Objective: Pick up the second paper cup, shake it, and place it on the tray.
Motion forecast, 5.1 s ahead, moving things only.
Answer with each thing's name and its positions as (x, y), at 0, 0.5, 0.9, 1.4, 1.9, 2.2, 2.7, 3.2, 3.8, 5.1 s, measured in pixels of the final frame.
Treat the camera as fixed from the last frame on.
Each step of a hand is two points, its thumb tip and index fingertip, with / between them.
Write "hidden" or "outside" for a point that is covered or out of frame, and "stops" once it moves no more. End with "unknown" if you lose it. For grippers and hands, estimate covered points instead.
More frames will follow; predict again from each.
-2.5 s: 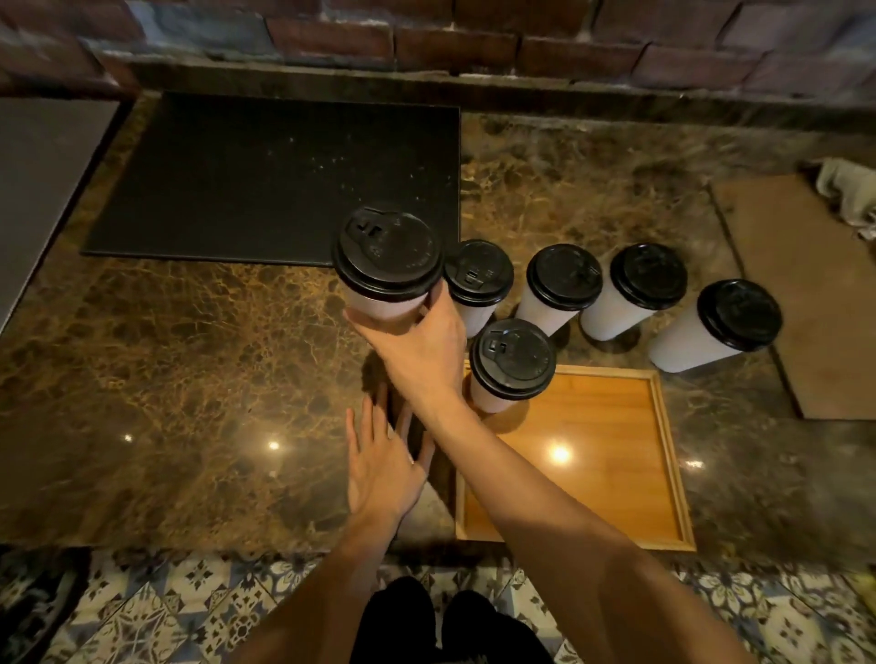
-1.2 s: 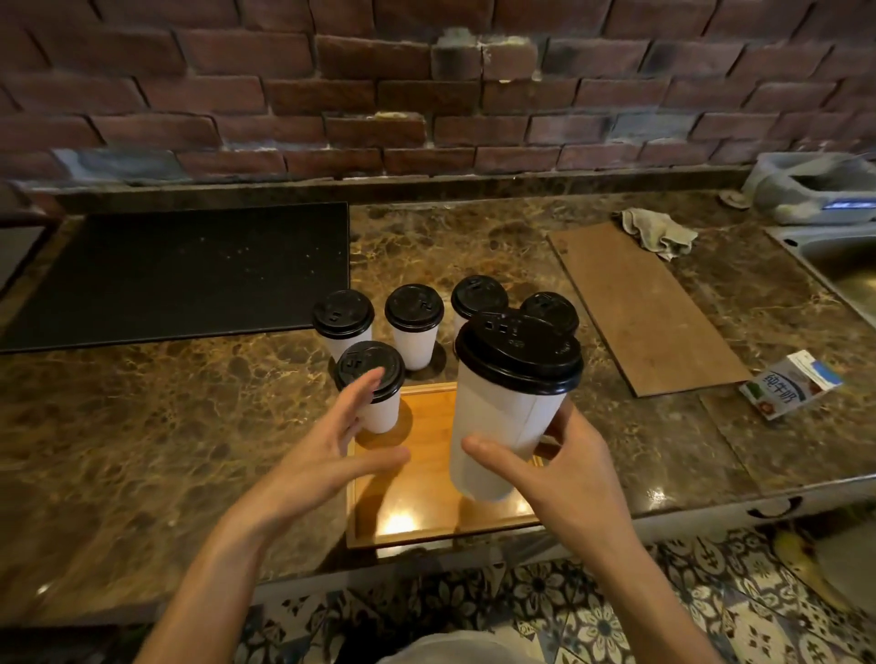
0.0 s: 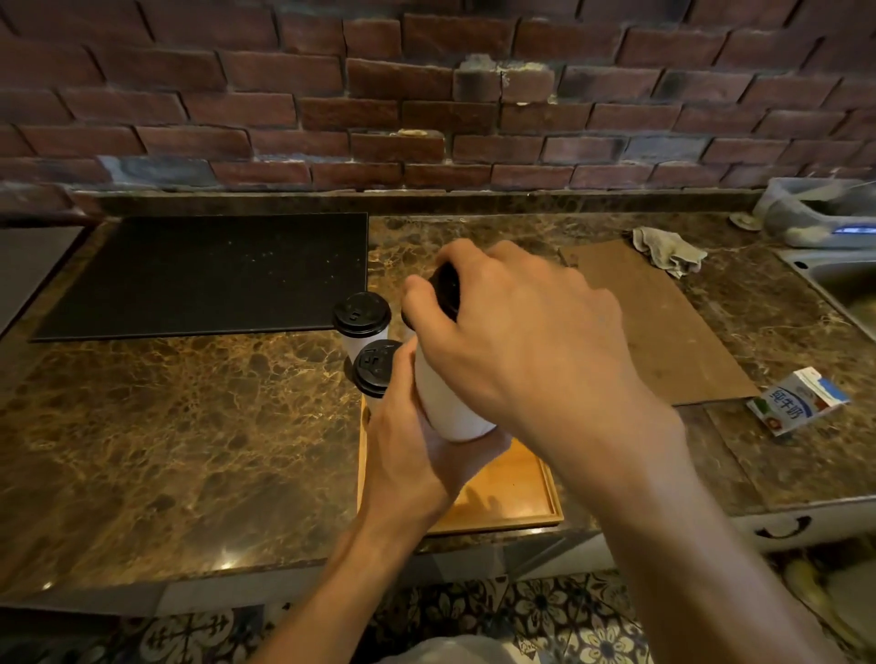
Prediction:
white paper cup with black lid: (456, 372) (442, 340) (442, 323) (450, 312) (441, 294) (425, 281) (415, 292) (413, 296) (419, 308) (423, 297)
left hand: (514, 423)/(449, 355) (499, 399)/(457, 328) (481, 403)/(438, 307) (489, 387)/(453, 293) (482, 372)/(441, 278) (481, 336)/(425, 255) (469, 350)/(425, 268) (473, 351)/(432, 271) (478, 377)/(445, 278) (449, 359)/(396, 289)
right hand: (398, 267)/(428, 257) (372, 252)/(389, 248) (390, 256)/(363, 217) (401, 220)/(365, 187) (396, 206)/(342, 166) (333, 165)/(336, 162) (332, 212)/(315, 172) (334, 241)/(316, 156) (367, 261)/(337, 187) (356, 307)/(426, 229)

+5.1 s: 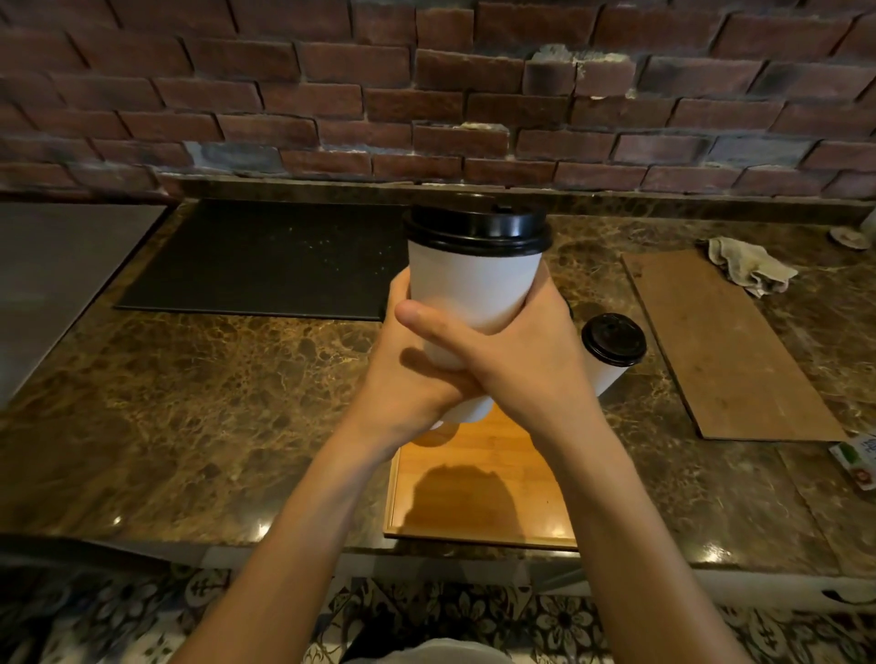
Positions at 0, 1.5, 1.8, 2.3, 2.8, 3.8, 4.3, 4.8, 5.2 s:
white paper cup with black lid: (471, 305) (461, 317) (463, 299) (463, 285) (470, 309) (465, 295) (467, 298) (460, 295) (457, 283)
left hand: (492, 372)/(444, 293) (491, 393)/(491, 311) (499, 381)/(477, 305) (498, 370)/(470, 292) (499, 388)/(509, 297) (493, 371)/(476, 295) (490, 379)/(491, 299) (489, 376)/(485, 290) (485, 361)/(460, 283)
right hand: (401, 314)/(481, 234) (431, 306)/(433, 255) (410, 299)/(450, 231) (409, 290)/(465, 220) (448, 327)/(439, 256) (413, 309)/(467, 235) (439, 319)/(439, 244) (429, 319)/(435, 237) (405, 296)/(456, 225)

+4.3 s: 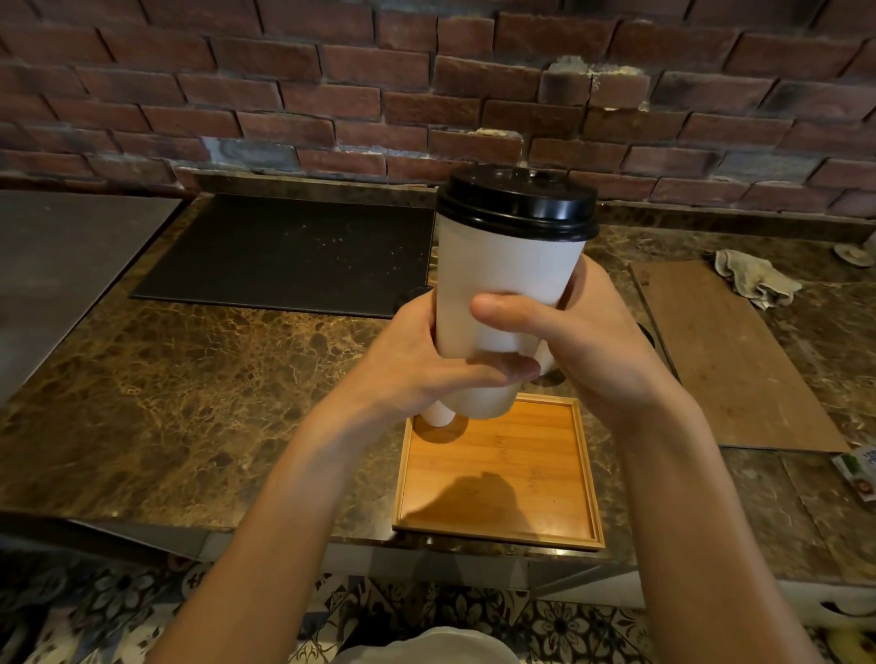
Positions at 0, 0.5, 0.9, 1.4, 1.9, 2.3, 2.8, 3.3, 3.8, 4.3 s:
white paper cup with black lid: (501, 289) (495, 285) (489, 275) (500, 269) (496, 281) (491, 267) (498, 265) (495, 280) (490, 266) (499, 267)
left hand: (521, 365)/(520, 292) (521, 363)/(515, 283) (513, 350)/(491, 276) (527, 349)/(509, 268) (519, 361)/(514, 278) (512, 349)/(491, 275) (525, 354)/(499, 269) (521, 359)/(518, 278) (517, 345)/(498, 275) (532, 354)/(515, 264)
right hand: (478, 305)/(475, 237) (470, 305)/(469, 231) (444, 284)/(489, 221) (469, 283)/(485, 218) (486, 296)/(472, 232) (443, 278)/(491, 212) (463, 277)/(501, 206) (482, 295)/(473, 232) (437, 270)/(504, 206) (470, 281)/(487, 206)

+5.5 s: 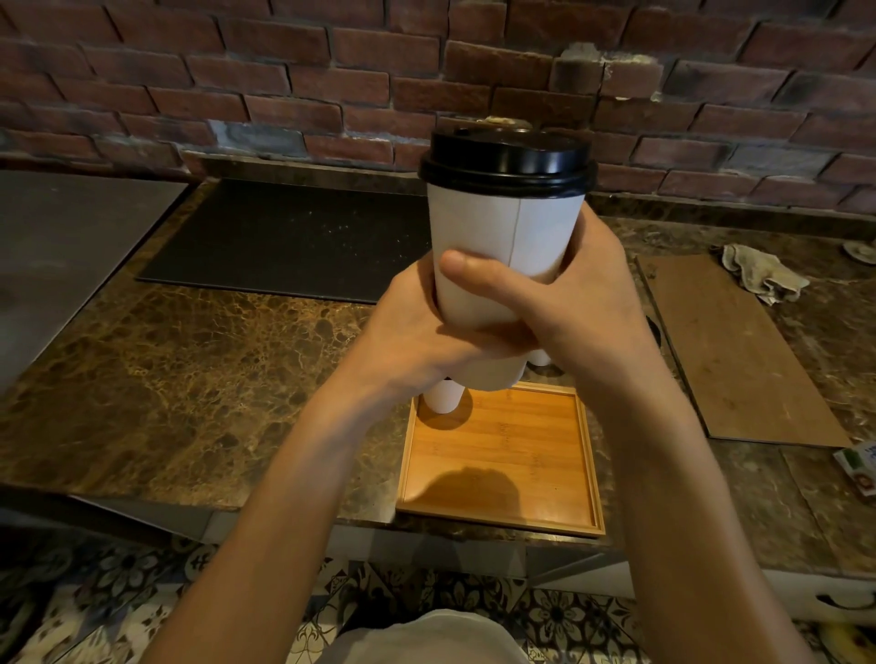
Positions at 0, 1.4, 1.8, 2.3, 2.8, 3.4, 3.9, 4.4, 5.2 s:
left hand: (518, 344)/(502, 258) (513, 329)/(498, 268) (518, 335)/(521, 249) (507, 334)/(511, 256) (507, 332)/(489, 261) (507, 333)/(510, 253) (508, 330)/(496, 250) (516, 322)/(491, 241) (512, 324)/(505, 240)
right hand: (450, 260)/(507, 184) (458, 254)/(510, 183) (492, 263)/(493, 193) (474, 269)/(482, 198) (446, 254)/(505, 187) (471, 263)/(492, 190) (468, 252)/(496, 181) (465, 245)/(508, 182) (468, 252)/(489, 182)

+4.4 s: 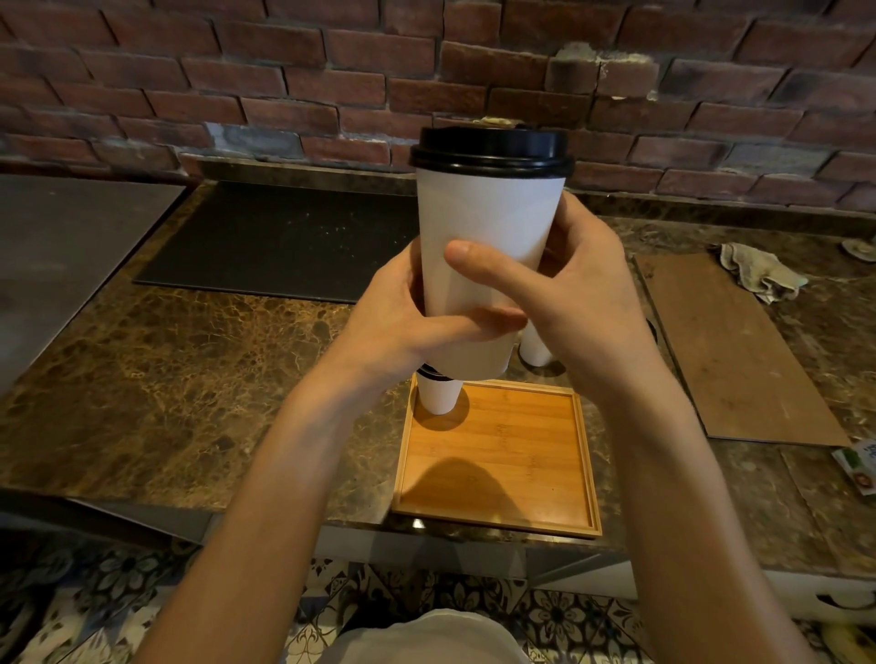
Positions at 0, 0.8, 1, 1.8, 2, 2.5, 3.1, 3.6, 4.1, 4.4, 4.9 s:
white paper cup with black lid: (483, 251) (485, 252) (485, 252) (480, 260) (473, 265) (474, 256) (483, 255) (481, 263) (478, 258) (483, 250) (479, 261)
left hand: (503, 323)/(479, 243) (499, 326)/(493, 241) (499, 332)/(483, 252) (491, 332)/(498, 253) (491, 331)/(496, 251) (490, 332)/(470, 242) (494, 327)/(489, 243) (499, 334)/(485, 248) (487, 325)/(469, 247) (491, 317)/(477, 245) (492, 331)/(491, 250)
right hand: (450, 247)/(495, 184) (453, 254)/(476, 184) (448, 253)/(492, 184) (460, 263)/(473, 200) (452, 269)/(465, 200) (425, 260)/(497, 183) (456, 257)/(478, 187) (435, 267)/(475, 192) (426, 261)/(495, 192) (438, 249)/(495, 180) (448, 273)/(476, 192)

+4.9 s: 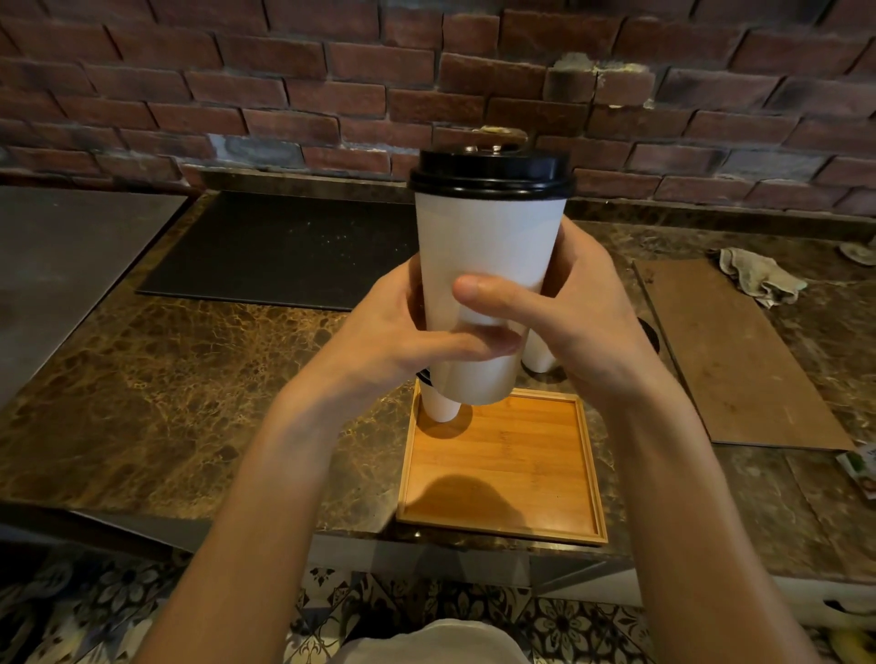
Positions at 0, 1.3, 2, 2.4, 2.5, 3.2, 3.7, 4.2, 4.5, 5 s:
left hand: (499, 341)/(496, 260) (503, 338)/(504, 264) (502, 328)/(484, 248) (500, 328)/(482, 261) (500, 328)/(486, 264) (501, 339)/(499, 259) (502, 330)/(482, 251) (503, 327)/(488, 253) (505, 334)/(500, 258) (508, 324)/(491, 245)
right hand: (455, 284)/(480, 203) (469, 283)/(479, 213) (454, 271)/(506, 187) (445, 270)/(503, 200) (449, 270)/(500, 200) (468, 285)/(485, 207) (442, 265)/(503, 188) (449, 253)/(506, 188) (467, 262)/(492, 190) (457, 259)/(498, 193)

